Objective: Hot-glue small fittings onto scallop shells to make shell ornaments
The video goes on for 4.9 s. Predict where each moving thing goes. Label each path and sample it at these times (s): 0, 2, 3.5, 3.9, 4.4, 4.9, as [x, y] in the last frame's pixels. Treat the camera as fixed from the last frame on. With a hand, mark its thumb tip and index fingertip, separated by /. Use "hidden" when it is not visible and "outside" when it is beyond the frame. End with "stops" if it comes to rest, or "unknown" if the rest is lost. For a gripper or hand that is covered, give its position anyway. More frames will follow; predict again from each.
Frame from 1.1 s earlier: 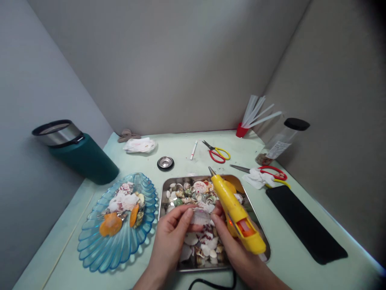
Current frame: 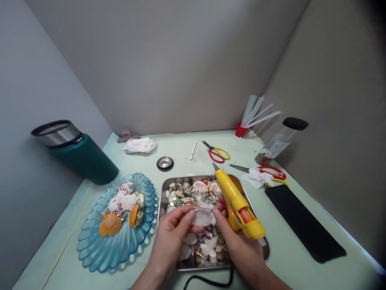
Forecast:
yellow hot glue gun: [236, 203] [234, 208] [227, 202] [234, 201] [226, 201] [223, 204]
right hand: [218, 209]/[217, 205] [216, 215]/[215, 209] [209, 216]/[212, 209] [214, 212]/[215, 205] [209, 214]/[212, 205] [208, 217]/[210, 215]

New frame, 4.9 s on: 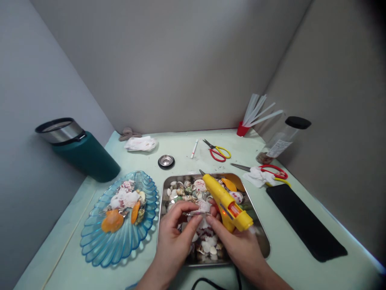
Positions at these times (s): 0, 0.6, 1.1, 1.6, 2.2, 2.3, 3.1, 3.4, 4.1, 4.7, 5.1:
yellow hot glue gun: [225, 201] [223, 203] hidden hidden [211, 208] [222, 208] stops
white scallop shell with metal fitting: [201, 219] [201, 224] [201, 226] [195, 221] [189, 217] [195, 218] [209, 184] [209, 181] [212, 185] [214, 184] [210, 183]
left hand: [199, 216]/[197, 211] [201, 218]/[199, 216] [203, 216]/[200, 215] [199, 213]/[196, 210] [195, 209]/[191, 204] [200, 212]/[197, 205] [208, 175]/[203, 177] [209, 174]/[207, 174] [208, 172]/[206, 176] [206, 177]/[209, 178] [203, 173]/[205, 175]

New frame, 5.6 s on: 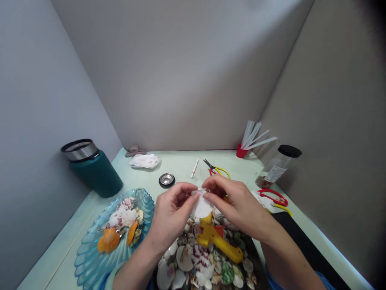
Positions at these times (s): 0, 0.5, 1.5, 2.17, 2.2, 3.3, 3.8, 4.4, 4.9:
white scallop shell with metal fitting: [202, 205] [202, 205] [200, 203] [196, 208] [195, 208] [195, 202] [194, 199] [196, 202] [196, 208]
left hand: [199, 195]/[197, 191] [199, 194]/[196, 189] [198, 195]/[197, 195] [194, 192]/[193, 195] [193, 191]/[192, 194] [196, 191]/[198, 190] [196, 193]/[200, 184] [196, 193]/[201, 184] [197, 193]/[202, 187]
right hand: [208, 194]/[206, 194] [207, 194]/[205, 195] [207, 192]/[205, 198] [203, 195]/[202, 196] [202, 196]/[201, 195] [205, 193]/[197, 192] [206, 192]/[197, 189] [206, 195]/[198, 193] [207, 199]/[199, 196]

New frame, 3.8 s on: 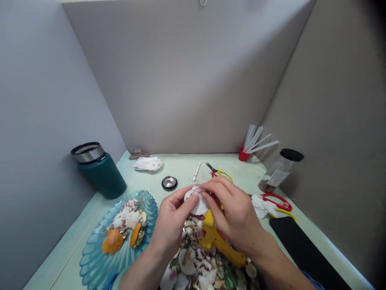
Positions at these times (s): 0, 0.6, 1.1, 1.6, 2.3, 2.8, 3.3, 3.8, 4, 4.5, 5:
white scallop shell with metal fitting: [197, 201] [198, 204] [198, 209] [199, 211] [201, 211] [202, 208] [199, 210] [201, 206] [201, 207] [200, 211] [200, 207]
left hand: [199, 195]/[202, 186] [199, 195]/[204, 187] [199, 195]/[204, 190] [198, 195]/[203, 194] [200, 198]/[205, 195] [201, 197]/[201, 195] [197, 196]/[199, 197] [198, 196]/[198, 193] [199, 197]/[199, 196] [198, 196]/[198, 200] [201, 197]/[199, 195]
right hand: [208, 194]/[200, 191] [209, 197]/[201, 195] [209, 201]/[202, 198] [211, 203]/[209, 204] [212, 200]/[209, 203] [211, 200]/[205, 200] [209, 201]/[201, 200] [208, 199]/[209, 201] [209, 199]/[207, 201] [209, 202]/[206, 202] [208, 199]/[208, 199]

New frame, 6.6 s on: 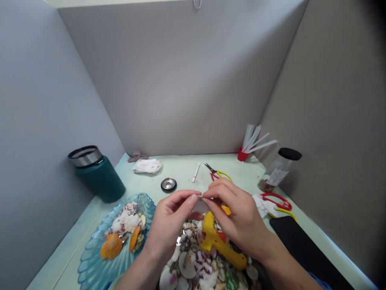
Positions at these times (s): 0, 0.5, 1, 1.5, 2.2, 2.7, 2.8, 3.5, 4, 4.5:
white scallop shell with metal fitting: [201, 205] [201, 206] [201, 205] [202, 206] [200, 204] [199, 208] [199, 207] [199, 209] [202, 216] [191, 240]
left hand: [197, 197]/[201, 196] [198, 197]/[201, 198] [198, 197]/[202, 198] [199, 198]/[202, 197] [197, 198]/[198, 199] [199, 199]/[199, 189] [198, 197]/[197, 188] [200, 197]/[196, 191] [204, 202]/[201, 204] [193, 227]/[192, 226]
right hand: [211, 199]/[205, 202] [212, 201]/[206, 204] [212, 201]/[207, 205] [211, 201]/[206, 205] [210, 202]/[207, 206] [209, 198]/[208, 201] [208, 198]/[207, 199] [207, 198]/[203, 200] [206, 204]/[209, 206] [196, 227]/[202, 227]

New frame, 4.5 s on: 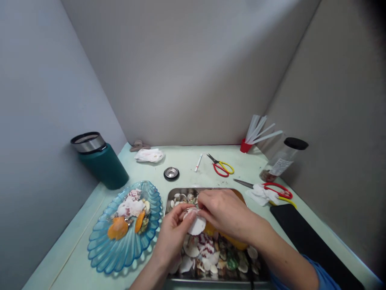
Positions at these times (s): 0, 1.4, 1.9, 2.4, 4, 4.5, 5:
white scallop shell with metal fitting: [195, 222] hidden [204, 235] [200, 236] [200, 222] [207, 212] [199, 225]
right hand: [200, 211]/[206, 211] [296, 234]/[305, 222] [203, 236]/[204, 224] [205, 226]/[202, 223] [216, 218]/[215, 221] [215, 213]/[214, 220] [212, 223]/[212, 227]

